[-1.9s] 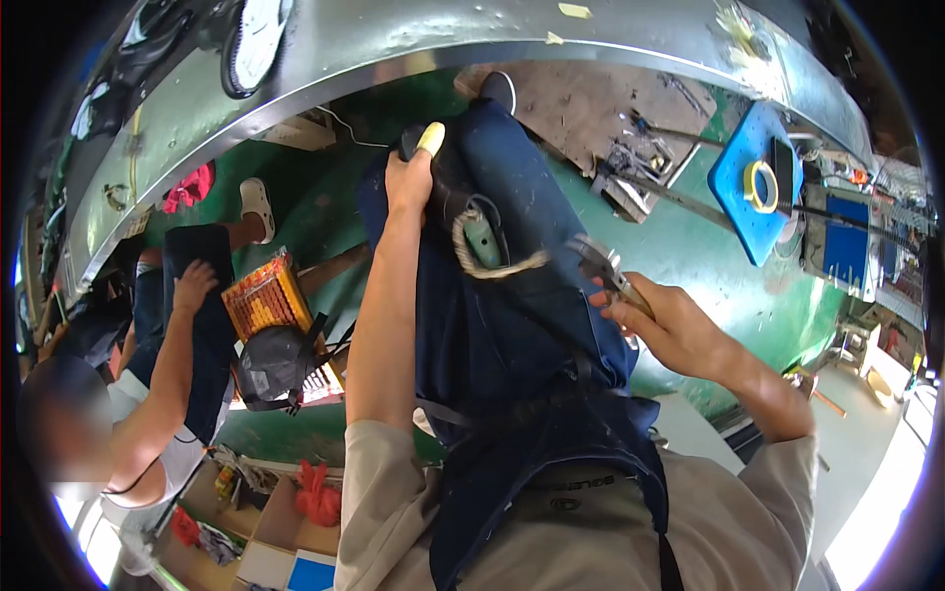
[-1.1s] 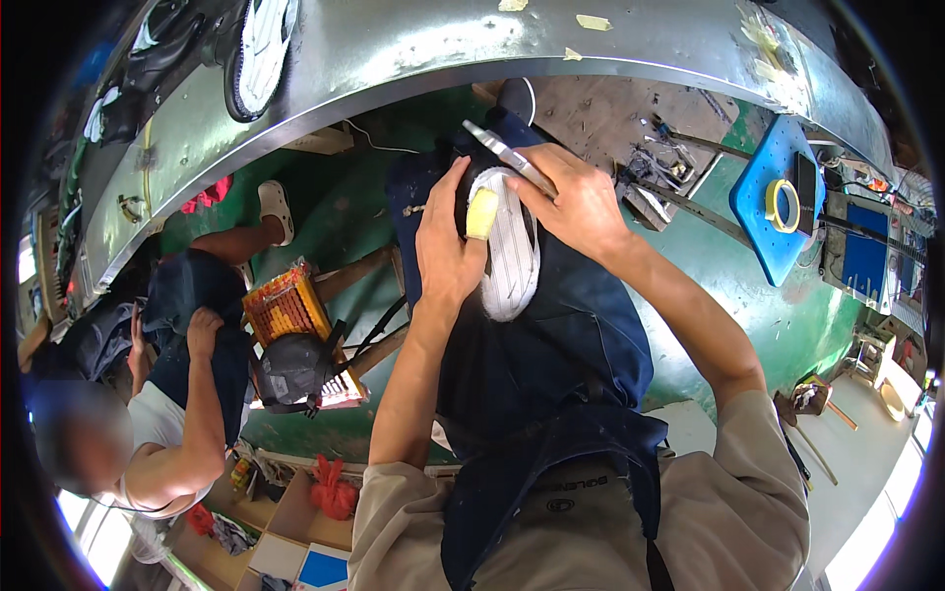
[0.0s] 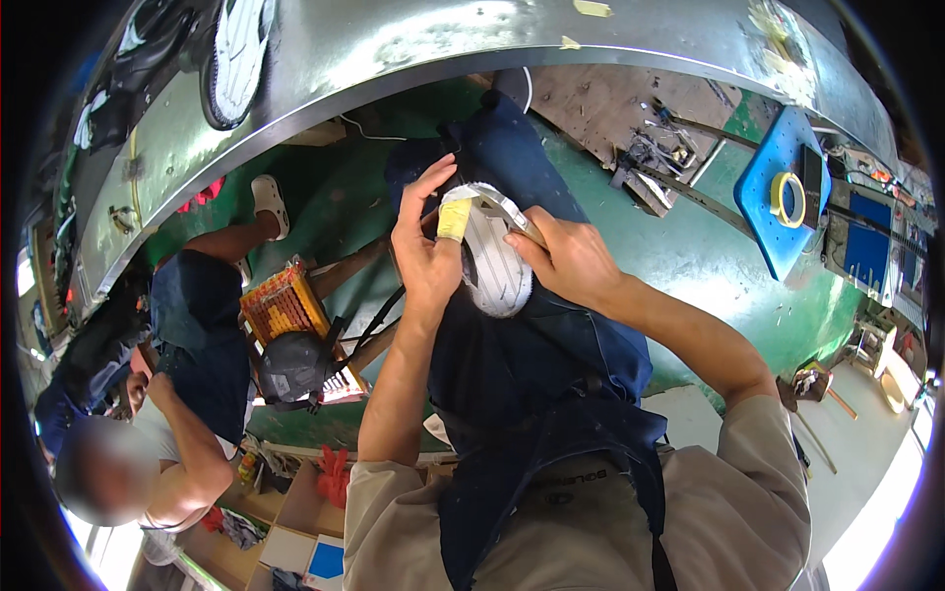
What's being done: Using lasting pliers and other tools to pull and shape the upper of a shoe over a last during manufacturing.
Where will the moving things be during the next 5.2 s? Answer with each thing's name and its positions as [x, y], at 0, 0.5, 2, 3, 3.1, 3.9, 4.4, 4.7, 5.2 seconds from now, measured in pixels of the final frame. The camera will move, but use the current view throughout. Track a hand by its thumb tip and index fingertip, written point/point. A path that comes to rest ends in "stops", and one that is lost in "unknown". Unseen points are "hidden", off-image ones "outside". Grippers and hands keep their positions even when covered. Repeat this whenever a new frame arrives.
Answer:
metal lasting pliers: [512, 216] [537, 215] [551, 228] [539, 220] [544, 243] [538, 238] [497, 218] [554, 245] [555, 250]
black shoe on last with white insole: [490, 251] [500, 254] [509, 226] [522, 221] [522, 226] [507, 219] [511, 223] [504, 224] [513, 215]
left hand: [453, 211]/[447, 165] [469, 211]/[469, 169] [447, 206]/[495, 191] [472, 218]/[484, 183] [474, 217]/[483, 182] [496, 236]/[472, 202] [508, 251]/[470, 203] [488, 256]/[457, 200] [509, 283]/[456, 213]
right hand: [513, 240]/[532, 230] [536, 258]/[551, 247] [572, 242]/[579, 235] [545, 244]/[566, 239] [555, 260]/[574, 248] [540, 268]/[555, 268] [516, 237]/[535, 214] [561, 265]/[577, 259] [572, 286]/[591, 270]

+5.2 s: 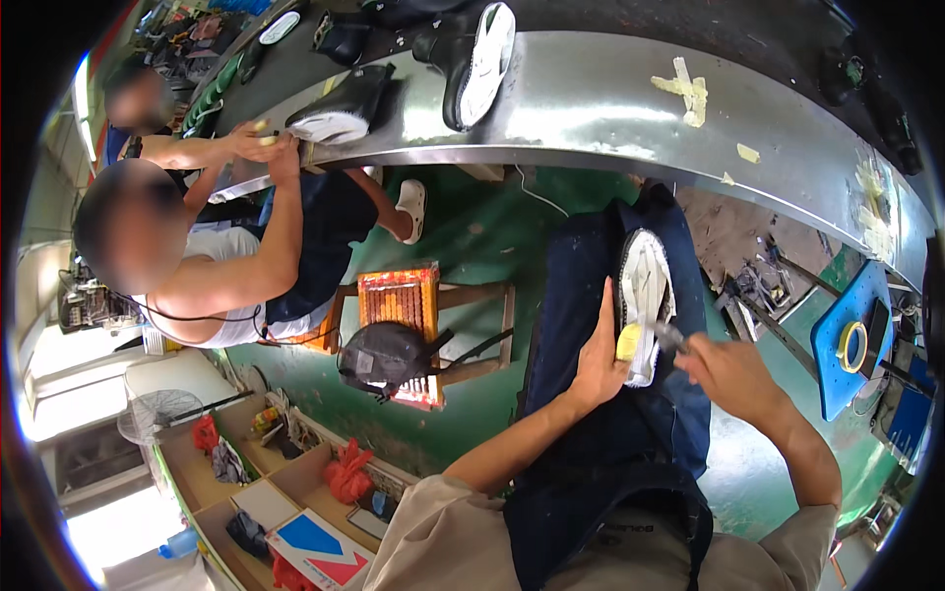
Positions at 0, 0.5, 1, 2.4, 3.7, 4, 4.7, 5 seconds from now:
metal lasting pliers: [669, 337] [639, 343] [656, 304] [732, 304] [620, 343] [630, 350] [644, 319] [653, 326]
black shoe on last with white insole: [644, 300] [650, 303] [642, 310] [654, 312] [620, 307] [624, 293] [631, 335] [638, 337]
left hand: [619, 355]/[603, 282] [654, 369]/[610, 276] [617, 280]/[631, 261] [584, 297]/[646, 282] [594, 323]/[628, 319] [609, 331]/[619, 318] [614, 382]/[605, 317] [609, 351]/[615, 301]
right hand: [673, 369]/[689, 362] [650, 352]/[668, 345] [662, 329]/[663, 346] [722, 306]/[720, 316] [623, 367]/[640, 359] [624, 364]/[636, 362] [657, 342]/[674, 331] [661, 354]/[679, 342]

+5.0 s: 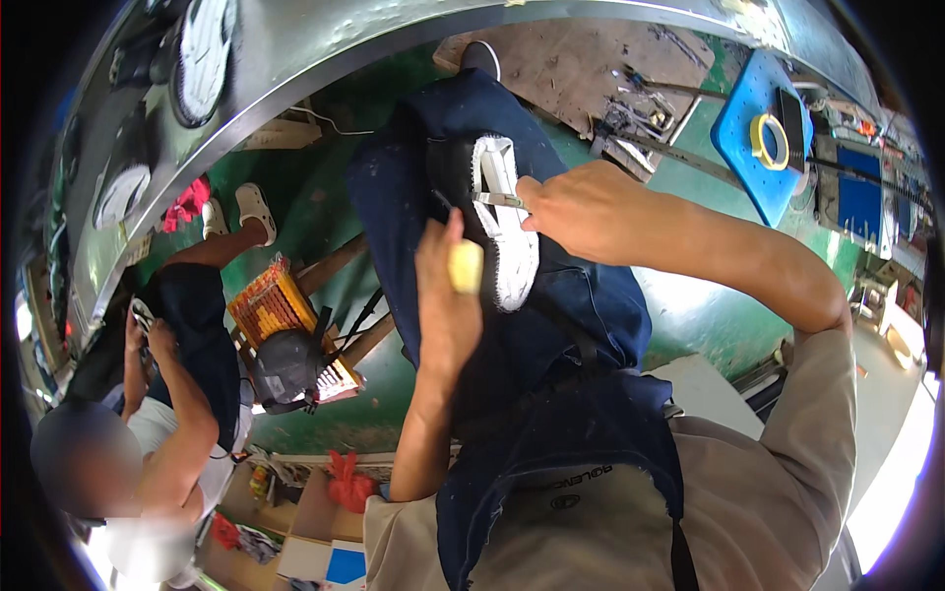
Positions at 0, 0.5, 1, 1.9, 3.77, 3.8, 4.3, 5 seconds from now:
metal lasting pliers: [503, 201] [491, 222] [475, 185] [543, 214] outside outside [517, 192] [493, 195]
black shoe on last with white insole: [199, 59] [199, 59] [199, 59] [199, 59] [476, 198] [475, 198] [480, 228] [472, 234]
left hand: [468, 252]/[447, 196] [465, 212]/[428, 164] [473, 227]/[428, 166] [485, 245]/[437, 172] [497, 253]/[407, 188] [493, 240]/[400, 175] [461, 199]/[448, 147] [434, 216]/[432, 157]
right hand: [529, 228]/[547, 205] [497, 241]/[518, 236] [493, 209]/[507, 189] [549, 245]/[570, 238] outside outside [515, 206]/[498, 222] [491, 213]/[503, 233]

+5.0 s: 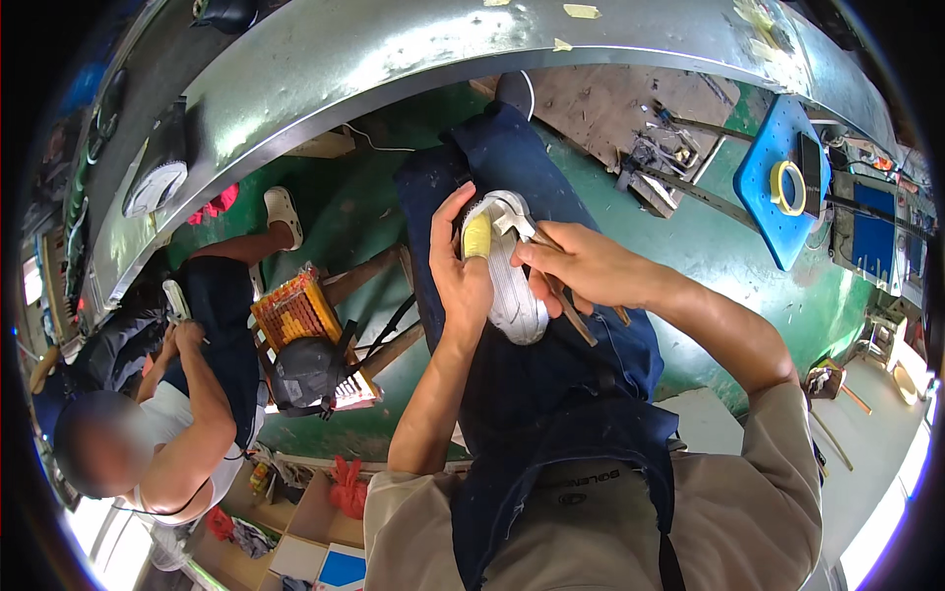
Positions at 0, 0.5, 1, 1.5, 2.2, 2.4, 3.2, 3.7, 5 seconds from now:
metal lasting pliers: [529, 233] [530, 239] [535, 204] [526, 218] [544, 278] [543, 287] [539, 308] [530, 275] [561, 196]
black shoe on last with white insole: [506, 269] [507, 276] [508, 274] [505, 267] [529, 260] [535, 259] [520, 255] [519, 251] [500, 251]
left hand: [471, 247]/[473, 191] [480, 235]/[480, 187] [480, 240]/[478, 190] [469, 266]/[462, 231] [479, 261]/[486, 237] [497, 284]/[514, 268] [511, 265]/[522, 258] [516, 310]/[475, 255] [517, 313]/[470, 264]
right hand: [527, 251]/[535, 269] [524, 263]/[542, 255] [528, 245]/[543, 234] [538, 242]/[553, 234] [588, 283]/[589, 272] [565, 310]/[582, 295] [560, 326]/[581, 302] [546, 292]/[563, 270] [568, 207]/[563, 224]

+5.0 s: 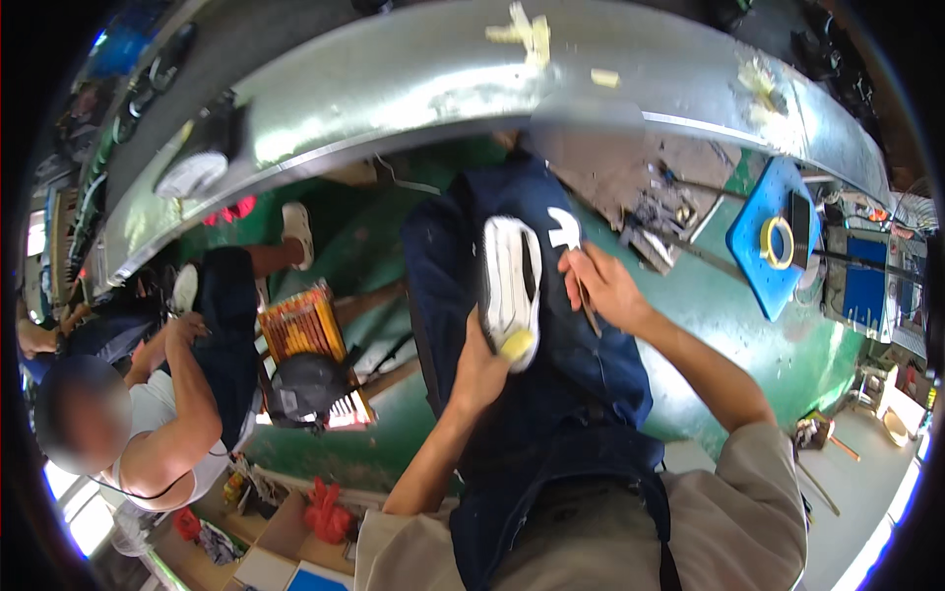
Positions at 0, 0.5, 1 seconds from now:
metal lasting pliers: [570, 244] [579, 242] [545, 275]
black shoe on last with white insole: [509, 290] [518, 258] [532, 265]
left hand: [520, 347]/[481, 299] [469, 211]/[480, 204] [492, 249]/[500, 221]
right hand: [575, 254]/[569, 269] [578, 272]/[570, 260] [554, 301]/[575, 303]

